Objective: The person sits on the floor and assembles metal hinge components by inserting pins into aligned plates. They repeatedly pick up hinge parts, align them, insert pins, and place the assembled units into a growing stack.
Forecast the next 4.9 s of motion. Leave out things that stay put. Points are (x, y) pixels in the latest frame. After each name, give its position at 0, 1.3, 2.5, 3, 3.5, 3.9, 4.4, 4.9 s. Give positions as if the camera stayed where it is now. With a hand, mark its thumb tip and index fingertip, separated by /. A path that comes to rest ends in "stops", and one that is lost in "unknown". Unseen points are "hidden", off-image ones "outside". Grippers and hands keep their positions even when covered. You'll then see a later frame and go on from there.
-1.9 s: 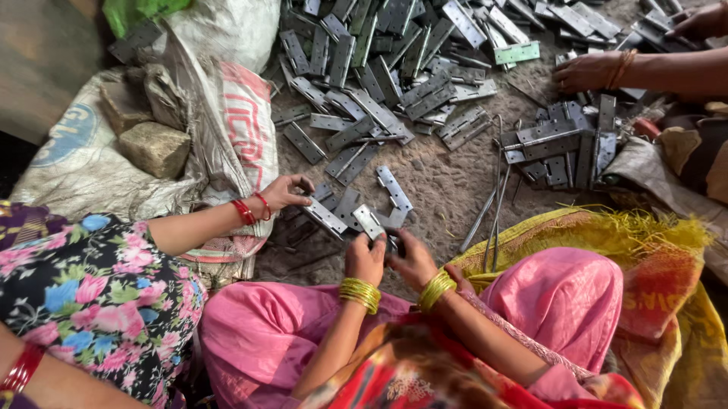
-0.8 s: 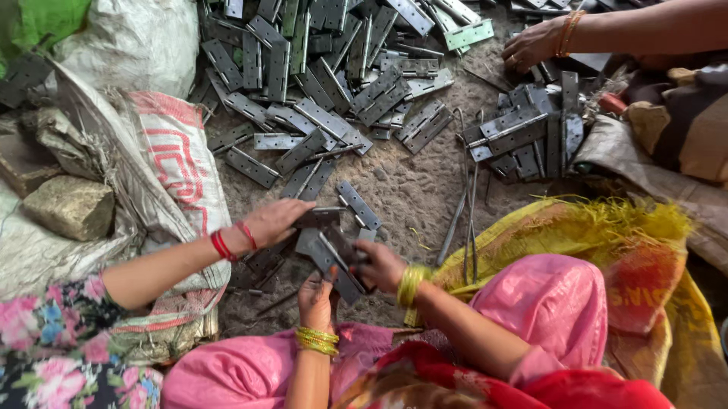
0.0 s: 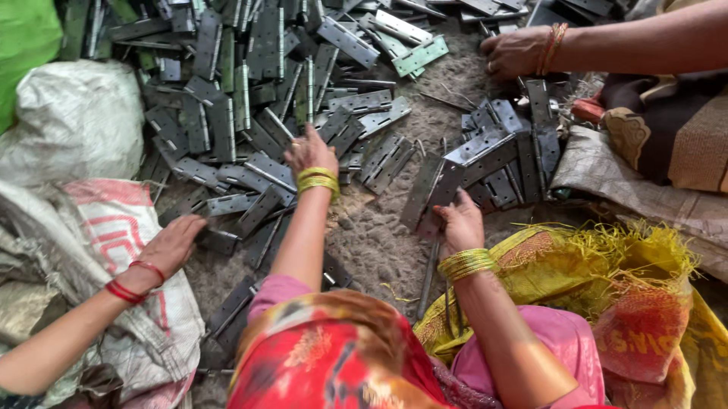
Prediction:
first bunch of steel hinges: (433, 194) (454, 115) (429, 139) stops
second bunch of steel hinges: hidden hidden (340, 288) (327, 354) (336, 333) (329, 326) (314, 331) (327, 340)
folded steel hinge: hidden hidden (370, 253) (370, 253) (370, 253) (366, 247) (343, 267) hidden
left hand: (334, 150)/(309, 125) (421, 115)/(404, 97) (334, 269)/(336, 249) (317, 335)/(324, 334) (317, 331)/(323, 325) (302, 325)/(306, 323) (310, 322)/(309, 316) (331, 333)/(325, 325)
right hand: (439, 205)/(443, 185) (499, 175)/(526, 166) (363, 319)/(343, 302) (321, 365)/(327, 365) (346, 331)/(344, 338) (361, 261)/(377, 257) (354, 236)/(356, 237) (352, 350)/(347, 335)

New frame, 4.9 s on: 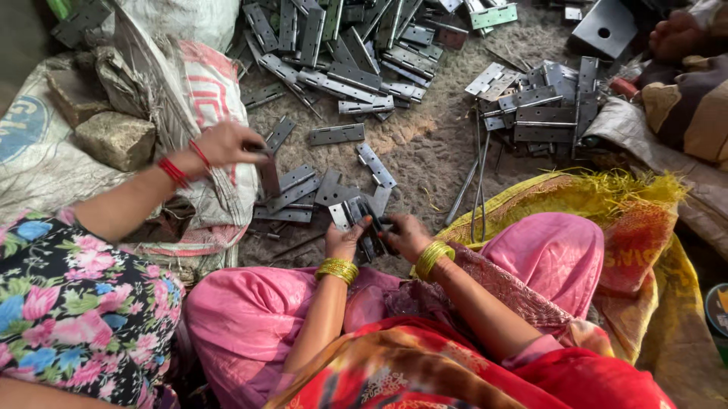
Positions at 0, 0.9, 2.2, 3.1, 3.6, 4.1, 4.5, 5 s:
second bunch of steel hinges: (361, 224) (360, 208) (354, 254) (355, 227) (324, 232) (355, 225) (350, 222) (353, 219)
folded steel hinge: (337, 134) (337, 134) (339, 174) hidden hidden hidden hidden hidden
left hand: (367, 217)/(359, 216) (343, 202)/(338, 205) (285, 203)/(289, 183) (341, 213)/(340, 207) (319, 215)/(323, 222) (354, 208)/(356, 215) (357, 209)/(353, 206) (358, 214)/(353, 208)
right hand: (382, 233)/(378, 224) (370, 162)/(371, 163) (348, 180)/(353, 175) (385, 121)/(385, 114) (367, 207)/(365, 202) (369, 222)/(366, 217) stops

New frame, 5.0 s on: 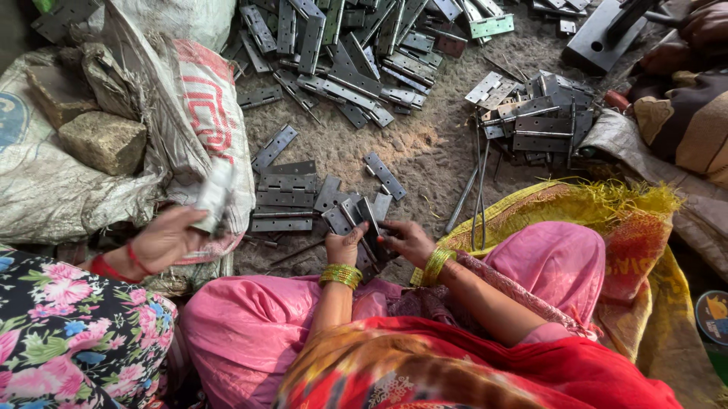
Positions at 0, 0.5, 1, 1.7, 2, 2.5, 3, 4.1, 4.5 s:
second bunch of steel hinges: (359, 228) (361, 222) (353, 228) (342, 234) (355, 242) (356, 238) (357, 236) (375, 227) (377, 226)
left hand: (364, 223)/(358, 217) (370, 220)/(362, 218) (361, 214)/(359, 221) (337, 224)/(336, 225) (358, 226)/(356, 235) (363, 226)/(357, 221) (366, 225)/(359, 219) (363, 226)/(365, 225) (362, 214)/(373, 216)
right hand: (379, 237)/(373, 224) (378, 241)/(374, 210) (376, 234)/(379, 203) (387, 231)/(381, 225) (377, 241)/(375, 234) (380, 240)/(376, 236) (382, 239)/(378, 230) (400, 229)/(394, 223) (399, 221)/(392, 209)

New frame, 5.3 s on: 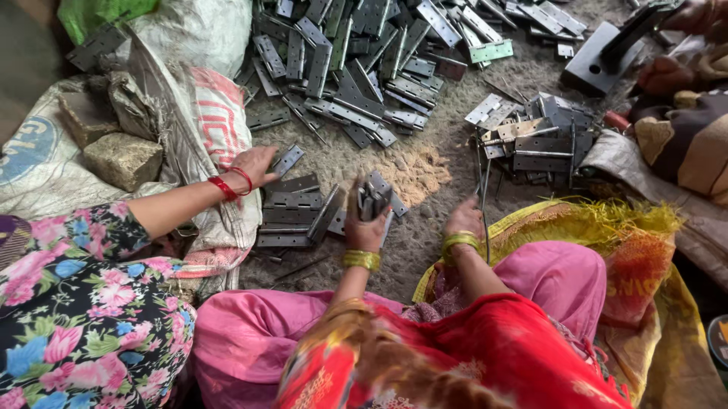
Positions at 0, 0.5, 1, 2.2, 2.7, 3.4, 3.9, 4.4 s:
second bunch of steel hinges: (371, 201) (365, 207) (364, 195) (426, 181) (457, 166) (437, 157) (441, 157) (437, 173)
long steel bolt: (474, 195) (438, 194) (420, 139) (451, 170) (438, 179) (424, 189) stops
left hand: (389, 209)/(364, 186) (382, 211)/(359, 191) (380, 206)/(363, 183) (429, 166)/(423, 179) (433, 168)/(413, 152) (248, 214)/(261, 195) (258, 132)/(257, 117) (266, 158)/(262, 144)
right hand: (481, 200)/(472, 217) (421, 196)/(463, 170) (434, 186)/(425, 182) (461, 174)/(435, 175) (452, 169)/(453, 168) (440, 154)/(440, 152) (441, 154)/(446, 151) (431, 170)/(436, 165)

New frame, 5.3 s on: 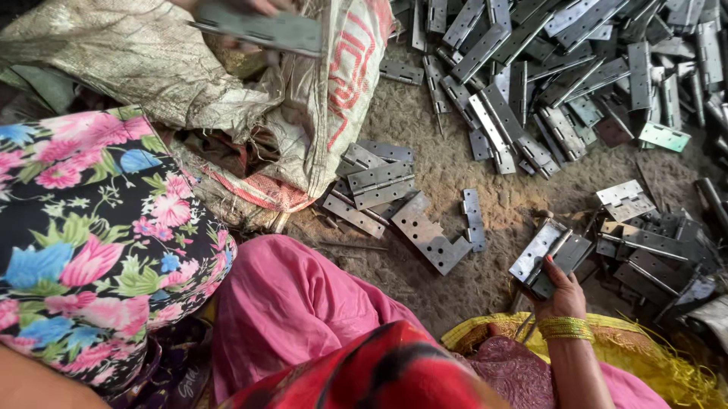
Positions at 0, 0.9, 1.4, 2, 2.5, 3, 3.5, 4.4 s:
second bunch of steel hinges: (551, 258) (550, 256) (549, 255) (558, 263) (562, 265) (559, 268) (553, 271) (532, 261)
left hand: (156, 109)/(181, 107) outside (402, 222)/(402, 211) (396, 191)/(397, 167) (381, 181)/(387, 178) (375, 200)/(381, 184) (367, 212)/(373, 200) (369, 216)/(374, 204)
right hand: (551, 262)/(551, 256) (516, 241)/(524, 235) (534, 251)/(542, 246) (543, 270)/(545, 264) (541, 271)/(543, 265) (540, 273)/(542, 267) (537, 266)/(541, 261) (522, 262)/(532, 253)

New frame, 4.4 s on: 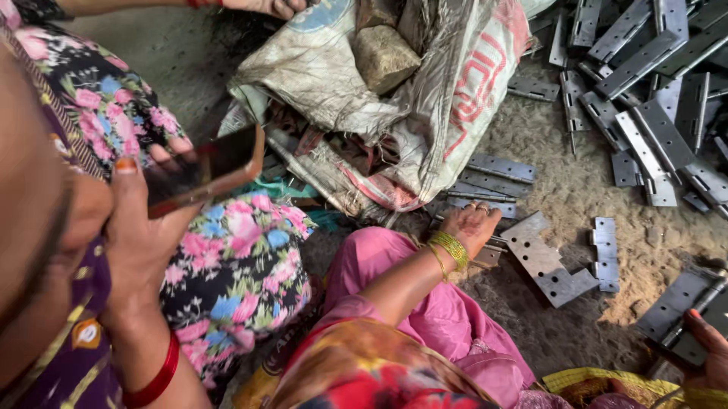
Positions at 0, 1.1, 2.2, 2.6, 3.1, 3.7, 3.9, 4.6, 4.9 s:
second bunch of steel hinges: (688, 318) (724, 335) outside outside (726, 352) stops
third bunch of steel hinges: (483, 244) (485, 276) (541, 282) (543, 296) (563, 319) (609, 318) (605, 317) (609, 311) (611, 317)
long steel bolt: (709, 342) (709, 342) (709, 342) (709, 342) outside outside (632, 325) (633, 334) (688, 313)
left hand: (484, 229)/(491, 218) (474, 261)/(472, 260) (527, 266)/(518, 264) (531, 282)/(528, 272) (561, 312)/(550, 305) (595, 309)/(597, 291) (592, 306)/(596, 289) (594, 306)/(599, 287) (591, 306)/(602, 291)
right hand: (676, 322)/(695, 315) (697, 332)/(705, 331) (703, 338)/(713, 338) (681, 334)/(690, 335) (720, 378)/outside outside (659, 385)/(661, 337) (646, 394)/(655, 355) (667, 397)/(680, 363)

